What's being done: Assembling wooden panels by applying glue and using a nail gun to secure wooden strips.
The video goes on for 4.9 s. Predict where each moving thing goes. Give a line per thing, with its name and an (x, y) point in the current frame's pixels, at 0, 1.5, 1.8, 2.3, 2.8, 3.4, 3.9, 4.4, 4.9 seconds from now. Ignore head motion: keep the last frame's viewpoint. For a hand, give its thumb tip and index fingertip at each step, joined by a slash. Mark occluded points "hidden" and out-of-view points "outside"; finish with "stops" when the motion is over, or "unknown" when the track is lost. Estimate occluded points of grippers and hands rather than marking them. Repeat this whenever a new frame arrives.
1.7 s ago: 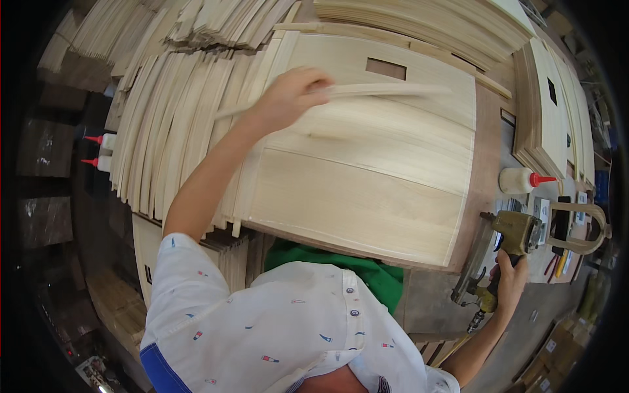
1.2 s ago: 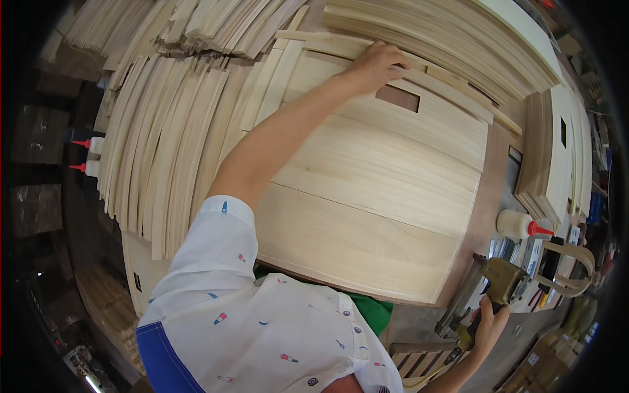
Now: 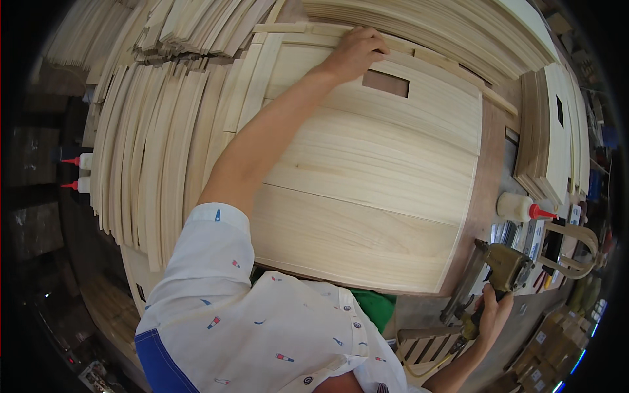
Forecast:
olive pneumatic nail gun: (494, 281) (504, 118) (505, 114) (401, 45) (339, 41) (462, 81) (459, 78) (476, 92) (524, 267)
long pale wooden strip: (389, 54) (376, 47) stops
left hand: (382, 57)/(385, 53) (368, 56)/(365, 30) (297, 66)/(289, 45) (305, 65)/(298, 48) (304, 65)/(297, 46) (298, 64)/(291, 46) (267, 109)/(270, 96) (180, 159)/(171, 151) (183, 156)/(173, 146)
right hand: (490, 285)/(491, 283) (503, 104)/(503, 111) (506, 103)/(507, 113) (388, 25)/(401, 33) (320, 22)/(333, 24) (455, 66)/(462, 77) (460, 64)/(467, 73) (476, 78)/(482, 85) (534, 267)/(532, 264)

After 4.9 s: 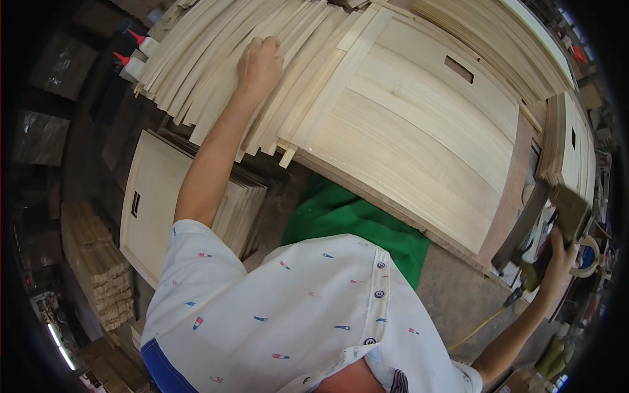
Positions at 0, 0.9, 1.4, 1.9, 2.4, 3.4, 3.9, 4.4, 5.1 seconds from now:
olive pneumatic nail gun: (550, 231) (520, 261) (521, 265) (519, 265) (522, 266) (521, 265) (522, 268) (521, 260) (521, 260)
long pale wooden strip: (258, 67) (381, 107) (389, 114) (393, 130) (388, 127) (400, 198) (406, 194) (410, 203) (412, 206)
left hand: (280, 58)/(274, 47) (384, 116)/(403, 94) (363, 92)/(367, 82) (361, 129)/(370, 123) (396, 140)/(406, 129) (415, 210)/(426, 203) (408, 209)/(422, 203) (402, 208)/(425, 195) (399, 211)/(423, 199)
right hand: (560, 227)/(556, 231) (525, 259)/(524, 264) (526, 261)/(524, 267) (526, 260)/(524, 267) (528, 259)/(525, 270) (530, 258)/(527, 266) (528, 259)/(526, 267) (524, 256)/(521, 265) (523, 257)/(522, 264)

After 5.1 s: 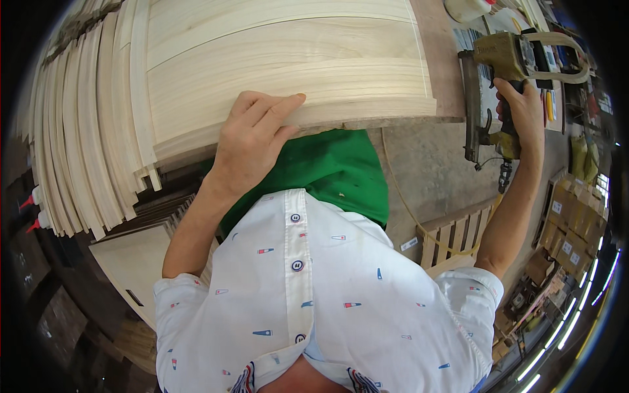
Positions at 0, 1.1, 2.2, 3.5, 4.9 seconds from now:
olive pneumatic nail gun: (496, 86) (485, 52) (459, 43) (459, 43) (482, 139)
long pale wooden strip: (297, 113) (196, 60) (257, 42) (291, 111) (270, 101)
left hand: (290, 129)/(300, 98) (156, 29)/(132, 22) (270, 51)/(261, 25) (320, 118)/(329, 91) (388, 108)/(396, 101)
right hand: (497, 81)/(500, 90) (479, 76)/(493, 58) (391, 61)/(370, 31) (418, 80)/(414, 49) (477, 143)/(483, 145)

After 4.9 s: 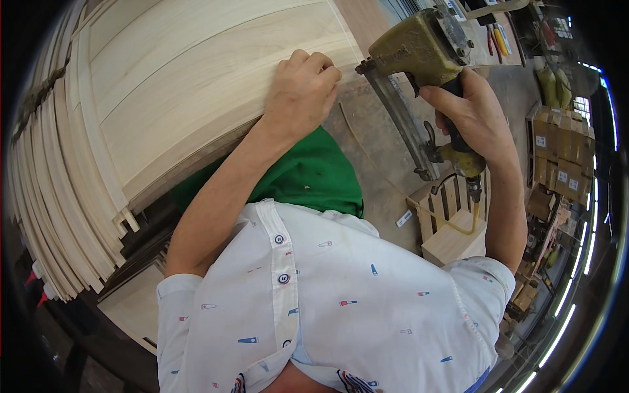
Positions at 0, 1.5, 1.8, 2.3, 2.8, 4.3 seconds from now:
olive pneumatic nail gun: (428, 84) (200, 111) (166, 128) (144, 154) (302, 80) (421, 35)
left hand: (330, 87)/(335, 78) (138, 191)/(128, 178) (138, 186)/(129, 173) (139, 187)/(132, 174) (133, 195)/(125, 179) (60, 65)/(58, 64)
right hand: (426, 90)/(435, 92) (219, 125)/(243, 101) (179, 153)/(192, 121) (149, 178)/(153, 150) (316, 107)/(337, 97) (437, 35)/(439, 33)

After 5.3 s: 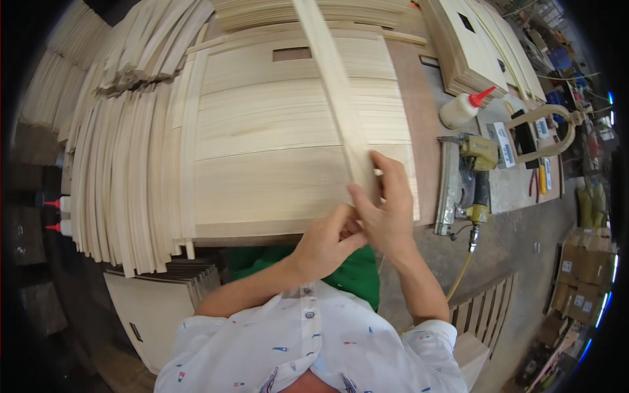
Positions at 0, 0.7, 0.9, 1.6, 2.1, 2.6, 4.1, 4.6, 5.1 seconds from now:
olive pneumatic nail gun: (469, 174) (469, 174) (469, 174) (469, 174) (469, 174) (474, 163) (490, 204) (471, 243) (465, 242)
flat pale wooden strip: (336, 88) (409, 118) (407, 121) (406, 135) (405, 123) stops
left hand: (358, 224)/(352, 214) (419, 126)/(419, 114) (417, 124)/(415, 111) (412, 123)/(412, 114) (406, 112)/(407, 98) (410, 113)/(410, 99) (419, 141)/(421, 135) (407, 222)/(413, 208) (408, 216)/(412, 203)
right hand: (353, 188)/(373, 153) (417, 182)/(431, 164) (412, 183)/(426, 165) (406, 179)/(421, 161) (483, 168)/(497, 165) (478, 160)/(479, 164) (488, 212)/(492, 214) (468, 251)/(471, 251) (464, 254)/(470, 254)

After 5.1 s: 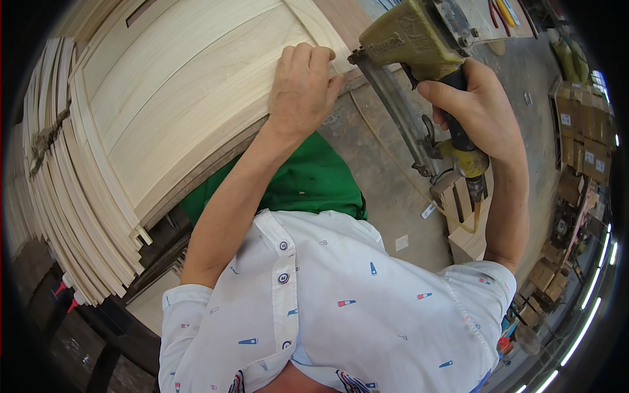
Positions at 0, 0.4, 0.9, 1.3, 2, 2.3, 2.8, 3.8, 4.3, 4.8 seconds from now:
olive pneumatic nail gun: (423, 74) (412, 72) (406, 71) outside outside outside outside (384, 11) (417, 14) (425, 13)
left hand: (337, 76)/(330, 57) (336, 77)/(331, 55) (338, 76)/(335, 52) (329, 85)/(334, 61) (330, 85)/(332, 65) (330, 85)/(332, 65) (330, 85)/(332, 63) (333, 87)/(322, 67) (265, 127)/(255, 105) (192, 185)/(172, 171)
right hand: (425, 86)/(438, 89) (413, 87)/(427, 88) (412, 88)/(431, 94) outside outside outside outside (383, 13)/(395, 19) (424, 10)/(428, 10) (433, 2)/(436, 4)

